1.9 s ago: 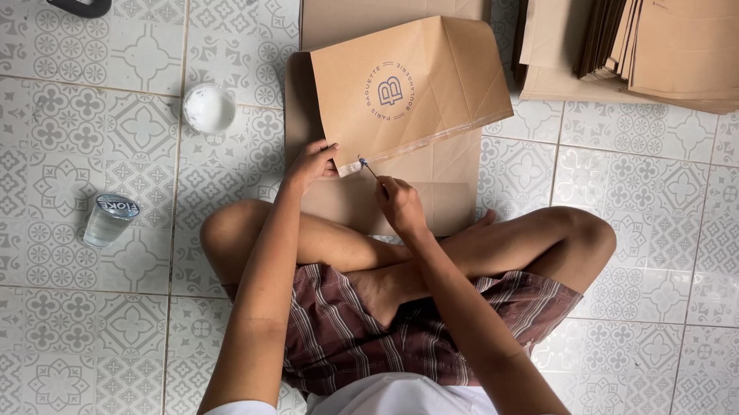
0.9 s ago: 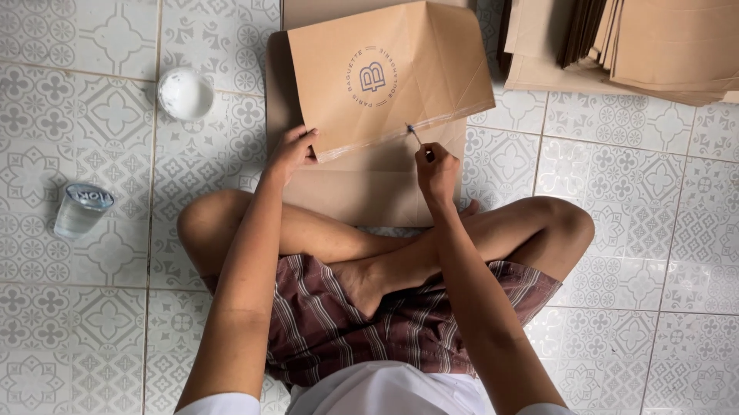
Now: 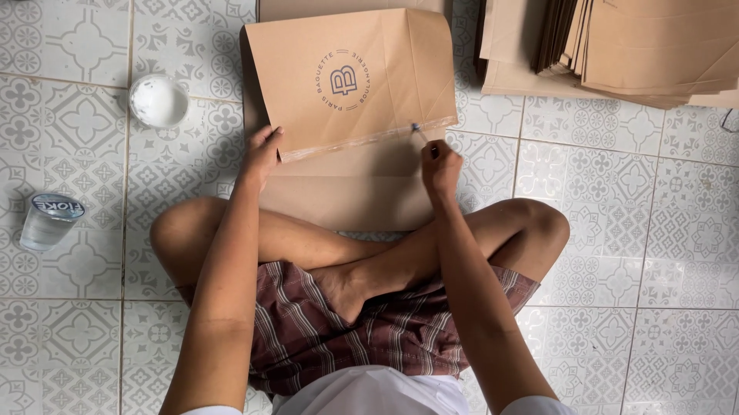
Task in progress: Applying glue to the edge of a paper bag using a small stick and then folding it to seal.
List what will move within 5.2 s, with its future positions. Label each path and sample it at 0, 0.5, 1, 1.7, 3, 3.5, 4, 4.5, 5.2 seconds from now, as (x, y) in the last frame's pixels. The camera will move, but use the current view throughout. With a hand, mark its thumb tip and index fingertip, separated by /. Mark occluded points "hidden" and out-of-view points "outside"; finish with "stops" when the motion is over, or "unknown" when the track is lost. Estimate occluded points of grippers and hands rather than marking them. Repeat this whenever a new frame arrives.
small blue-tipped glue stick: (421, 136) (428, 134) (449, 131) (379, 147) (405, 146) (378, 147) (396, 145) (402, 144) (362, 150)
right hand: (430, 146)/(428, 148) (433, 147)/(432, 150) (456, 143)/(453, 146) (390, 159)/(388, 162) (410, 157)/(406, 159) (385, 162)/(383, 161) (403, 159)/(400, 161) (409, 156)/(405, 156) (374, 165)/(371, 162)

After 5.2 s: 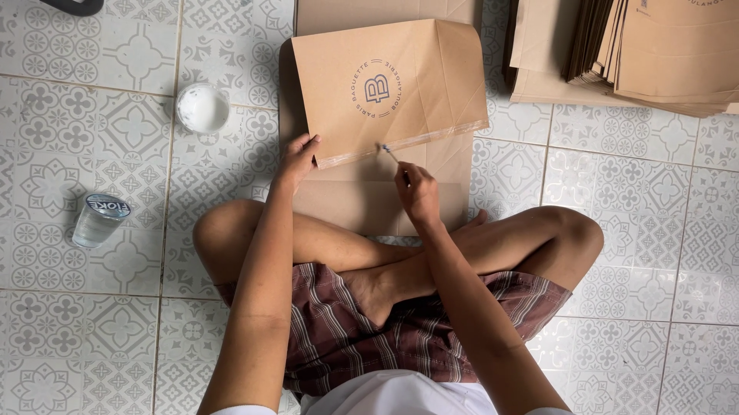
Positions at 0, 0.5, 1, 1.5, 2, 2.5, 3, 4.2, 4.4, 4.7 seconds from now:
small blue-tipped glue stick: (391, 156) (388, 158) (372, 163) (359, 168) (379, 163) (378, 164) (400, 156) (440, 142) (430, 146) (476, 132)
left hand: (320, 135)/(319, 145) (322, 136)/(323, 145) (324, 134)/(323, 142) (334, 130)/(335, 139) (334, 125)/(340, 131) (329, 122)/(336, 126) (326, 123)/(332, 130) (317, 131)/(322, 140) stops
right hand: (402, 171)/(400, 168) (394, 172)/(392, 171) (380, 175)/(378, 174) (372, 184)/(370, 181) (392, 176)/(389, 175) (388, 176)/(386, 176) (411, 168)/(409, 165) (447, 151)/(446, 155) (439, 155)/(438, 159) (485, 140)/(484, 145)

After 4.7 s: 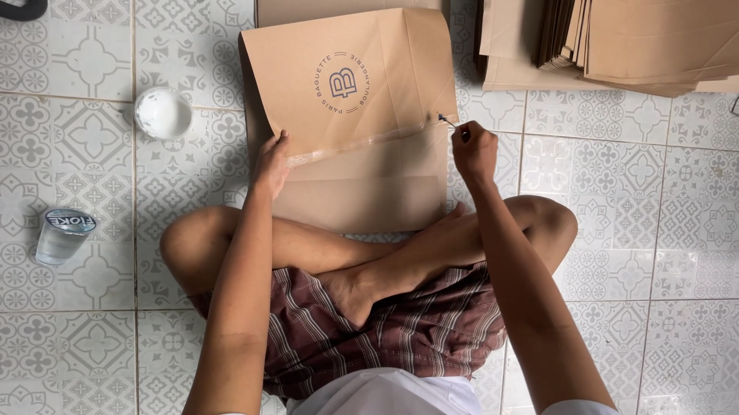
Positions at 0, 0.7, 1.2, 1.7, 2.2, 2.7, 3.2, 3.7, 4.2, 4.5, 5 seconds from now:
small blue-tipped glue stick: (450, 123) (428, 132) (443, 131) (459, 126) (381, 144) (385, 144) (392, 143) (413, 138) (418, 138) (419, 137) (398, 139)
right hand: (460, 132)/(459, 137) (439, 141)/(438, 147) (452, 139)/(452, 145) (467, 135)/(465, 141) (391, 152)/(391, 154) (395, 156)/(395, 161) (398, 157)/(397, 156) (420, 149)/(418, 151) (423, 148)/(420, 150) (426, 148)/(423, 151) (407, 151)/(404, 152)

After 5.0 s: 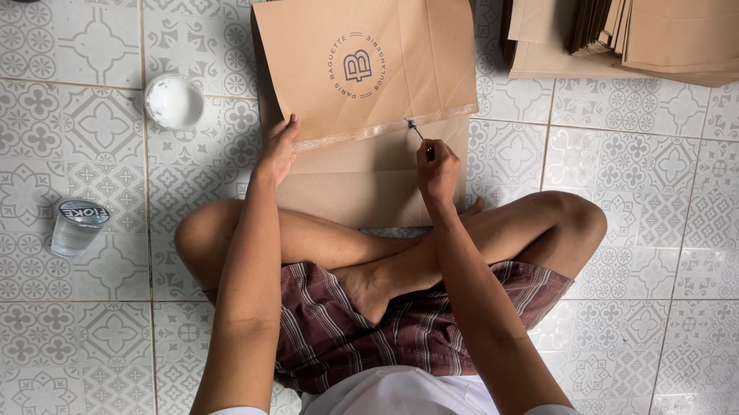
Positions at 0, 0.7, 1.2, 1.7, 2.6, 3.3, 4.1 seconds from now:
small blue-tipped glue stick: (418, 133) (375, 138) (370, 139) (356, 144) (339, 147) (372, 140) (336, 149)
left hand: (293, 114)/(300, 127) (300, 119)/(303, 134) (299, 121)/(303, 135) (300, 120)/(305, 134) (302, 118)/(304, 133) (301, 117)/(305, 131) (306, 103)/(315, 99)
right hand: (428, 145)/(424, 146) (385, 148)/(383, 151) (379, 148)/(377, 154) (367, 154)/(365, 159) (349, 160)/(349, 162) (383, 151)/(382, 155) (348, 163)/(345, 160)

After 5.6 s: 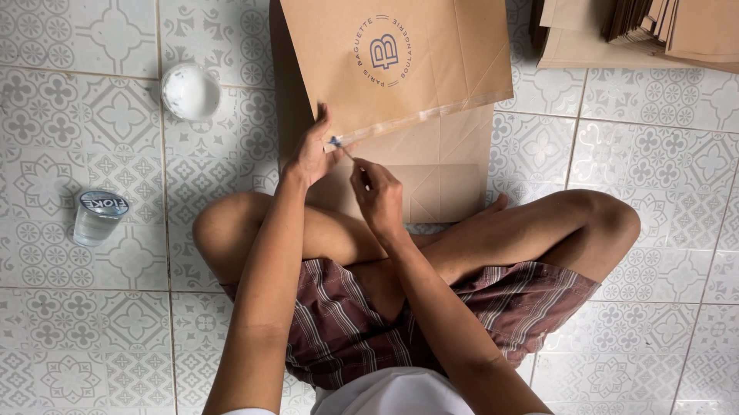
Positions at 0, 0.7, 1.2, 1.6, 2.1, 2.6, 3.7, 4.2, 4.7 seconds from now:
brown paper bag with round logo: (400, 56) (400, 55) (399, 56) (399, 56) (378, 44) stops
small blue-tipped glue stick: (345, 151) (345, 157) (358, 155) (369, 145) (409, 127) (375, 135) (359, 149) (433, 102) (445, 109)
left hand: (327, 106)/(333, 100) (330, 104)/(342, 98) (328, 102)/(336, 96) (329, 99)/(345, 97) (229, 96)/(244, 69) (258, 114)/(304, 71) (284, 112)/(346, 80) (325, 78)/(333, 61) (404, 94)/(417, 77)
right hand: (357, 168)/(354, 161) (360, 172)/(357, 166) (374, 169)/(370, 163) (385, 159)/(382, 154) (424, 141)/(421, 140) (392, 145)/(388, 153) (375, 161)/(370, 158) (442, 121)/(436, 125) (462, 110)/(463, 112)

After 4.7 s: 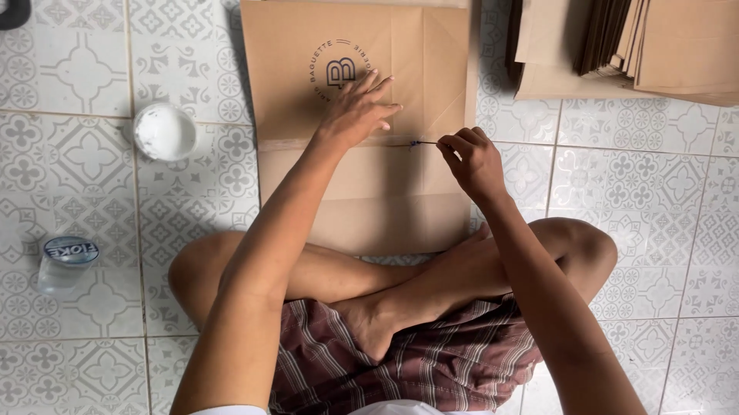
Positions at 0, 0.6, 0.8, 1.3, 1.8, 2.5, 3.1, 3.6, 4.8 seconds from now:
small blue-tipped glue stick: (426, 143) (419, 140) (422, 141) (426, 141) (391, 143) (375, 143) (449, 141) (473, 141) (476, 135)
left hand: (385, 126)/(398, 110) (400, 125)/(397, 111) (399, 127)/(397, 111) (400, 130)/(398, 111) (398, 128)/(397, 110) (388, 120)/(400, 107) (373, 120)/(395, 108) stops
right hand: (443, 144)/(444, 146) (433, 142)/(431, 147) (436, 144)/(434, 148) (438, 146)/(439, 148) (403, 143)/(406, 150) (388, 144)/(391, 152) (463, 142)/(465, 144) (488, 142)/(489, 145) (489, 138)/(490, 139)

